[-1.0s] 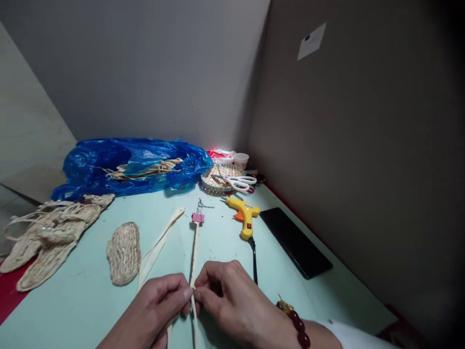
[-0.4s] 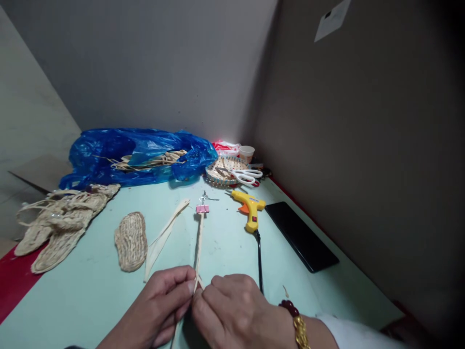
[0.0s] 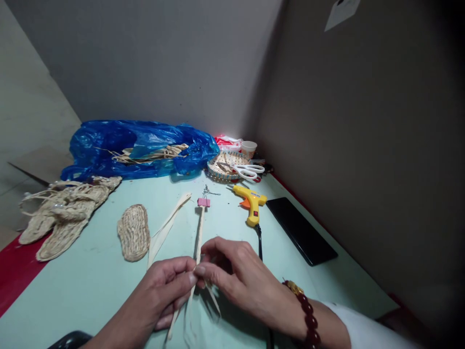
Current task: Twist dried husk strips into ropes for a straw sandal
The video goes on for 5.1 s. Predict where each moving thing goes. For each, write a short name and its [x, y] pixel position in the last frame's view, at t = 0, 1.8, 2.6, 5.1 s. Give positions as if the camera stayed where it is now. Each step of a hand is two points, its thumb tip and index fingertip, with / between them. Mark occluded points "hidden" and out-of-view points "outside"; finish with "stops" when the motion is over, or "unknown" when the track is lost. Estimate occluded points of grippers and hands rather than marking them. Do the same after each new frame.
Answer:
right hand: [201, 266]/[202, 266] [193, 277]/[193, 291] [204, 281]/[203, 292] [196, 284]/[203, 282]

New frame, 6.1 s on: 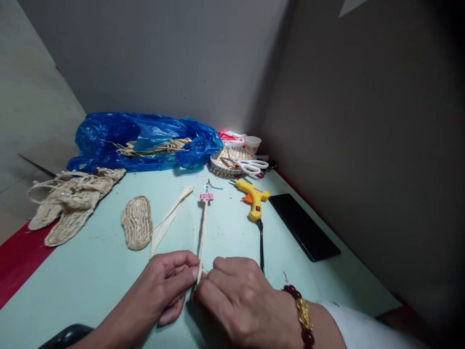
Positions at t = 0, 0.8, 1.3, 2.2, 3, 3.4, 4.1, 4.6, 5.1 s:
twisted husk rope: [201, 252] [199, 255] [199, 251] [208, 221] [206, 221] [207, 221] [206, 222] [205, 216] [202, 215]
left hand: [207, 265]/[198, 283] [203, 275]/[202, 300] [188, 303]/[204, 305] [220, 242]/[219, 255] [214, 232]/[210, 246] [215, 232]/[211, 242] [213, 242]/[209, 254] [216, 233]/[210, 246] [213, 222]/[209, 236]
right hand: [205, 296]/[207, 308] [194, 267]/[201, 276] [197, 271]/[200, 279] [225, 251]/[224, 262] [215, 229]/[216, 236] [211, 226]/[217, 233] [218, 236]/[214, 245] [227, 236]/[214, 241] [228, 241]/[217, 243]

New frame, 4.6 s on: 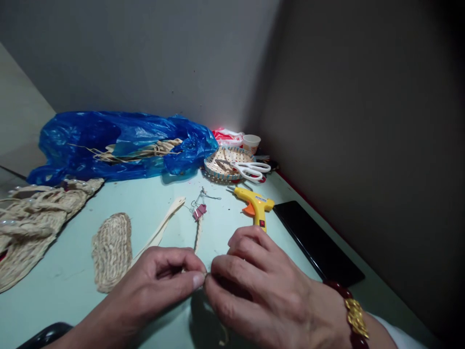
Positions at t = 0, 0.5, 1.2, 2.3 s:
left hand: [210, 273]/[203, 291] [206, 258]/[202, 274] [204, 263]/[202, 275] [211, 272]/[205, 289]
right hand: [226, 292]/[208, 289] [228, 295]/[213, 291] [212, 262]/[213, 287] [209, 266]/[211, 273]

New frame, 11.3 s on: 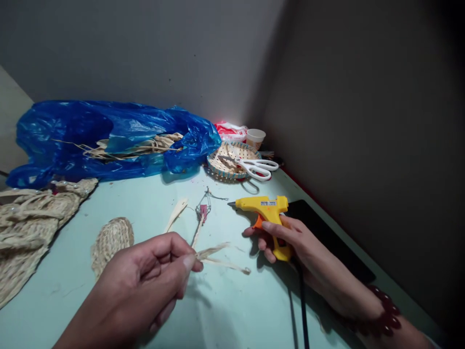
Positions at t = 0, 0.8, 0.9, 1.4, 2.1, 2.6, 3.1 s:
twisted husk rope: [198, 252] [208, 262] [209, 262] [207, 258] [208, 254] [210, 257] [209, 259]
left hand: [209, 255]/[191, 277] [216, 260]/[205, 284] [217, 260]/[204, 285] [213, 256]/[205, 278] [214, 252]/[203, 271] [214, 254]/[202, 276] [214, 255]/[201, 275]
right hand: [264, 219]/[255, 232] [233, 263]/[224, 257] [236, 257]/[224, 265] [233, 256]/[222, 272] [245, 261]/[228, 261] [234, 280]/[218, 276] [234, 285]/[213, 286]

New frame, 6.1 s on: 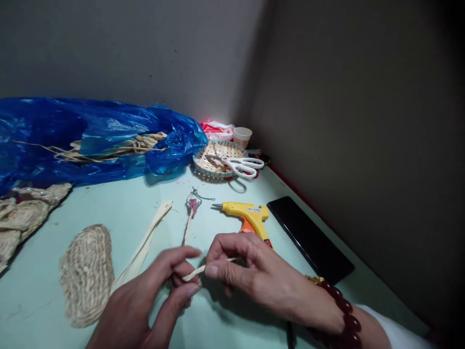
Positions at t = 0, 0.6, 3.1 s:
twisted husk rope: [191, 275] [196, 276] [167, 267]
left hand: [190, 272]/[193, 256] [188, 265]/[186, 253] [188, 258]/[173, 275]
right hand: [205, 275]/[216, 284] [204, 285]/[222, 315] [198, 302]/[210, 321]

